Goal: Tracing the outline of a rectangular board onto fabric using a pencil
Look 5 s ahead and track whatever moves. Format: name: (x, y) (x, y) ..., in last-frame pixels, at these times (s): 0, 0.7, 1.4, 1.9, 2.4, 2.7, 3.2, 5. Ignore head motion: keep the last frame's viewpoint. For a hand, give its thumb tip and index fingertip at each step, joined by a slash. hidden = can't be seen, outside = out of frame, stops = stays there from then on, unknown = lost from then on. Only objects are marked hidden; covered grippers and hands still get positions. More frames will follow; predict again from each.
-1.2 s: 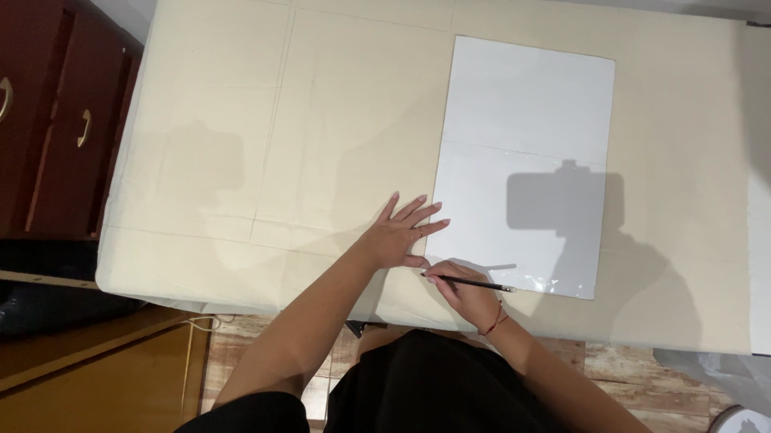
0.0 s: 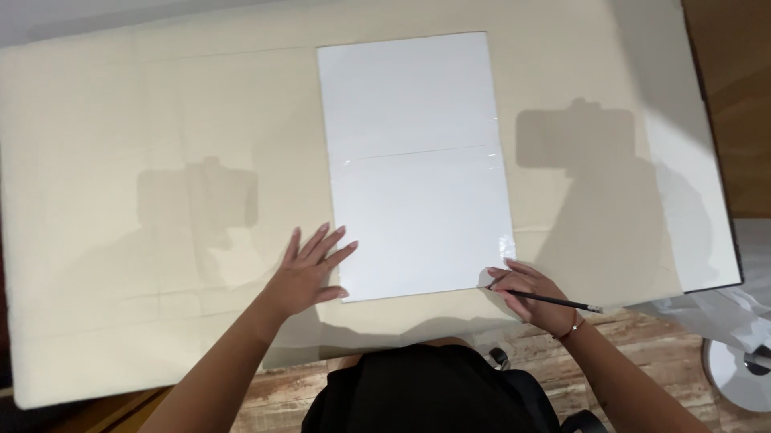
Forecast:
black pencil: (545, 298) (553, 296) (567, 292) (577, 279) (558, 212) (550, 230) (566, 295) (542, 212)
left hand: (350, 295)/(356, 246) (371, 254)/(364, 239) (502, 257)/(503, 223) (509, 267)/(501, 221) (511, 273)/(502, 215) (514, 273)/(502, 215) (512, 274)/(500, 216) (484, 77)/(482, 59)
right hand: (496, 292)/(495, 288) (509, 288)/(507, 285) (518, 287)/(514, 284) (529, 281)/(527, 278) (519, 200)/(515, 197) (517, 219)/(514, 212) (524, 270)/(521, 265) (525, 210)/(525, 227)

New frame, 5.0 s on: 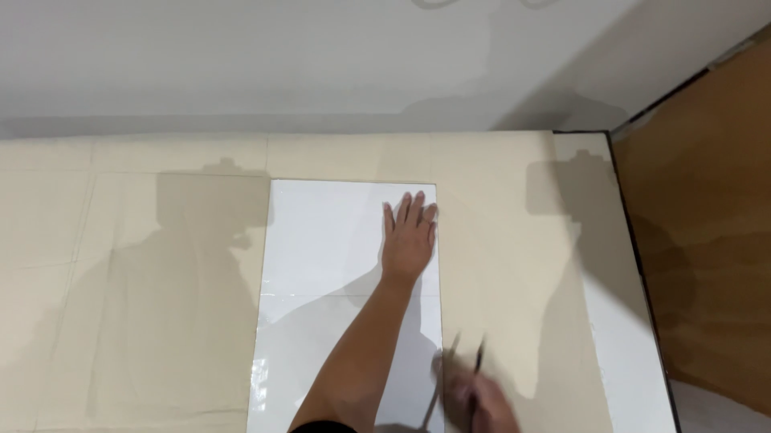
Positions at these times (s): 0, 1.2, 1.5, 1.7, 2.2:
black pencil: (476, 379) (475, 188) (476, 190) (462, 205) (478, 201)
right hand: (459, 373)/(457, 393) (445, 180)/(443, 184) (446, 180)/(444, 183) (436, 189)/(438, 187) (449, 188)/(446, 189)

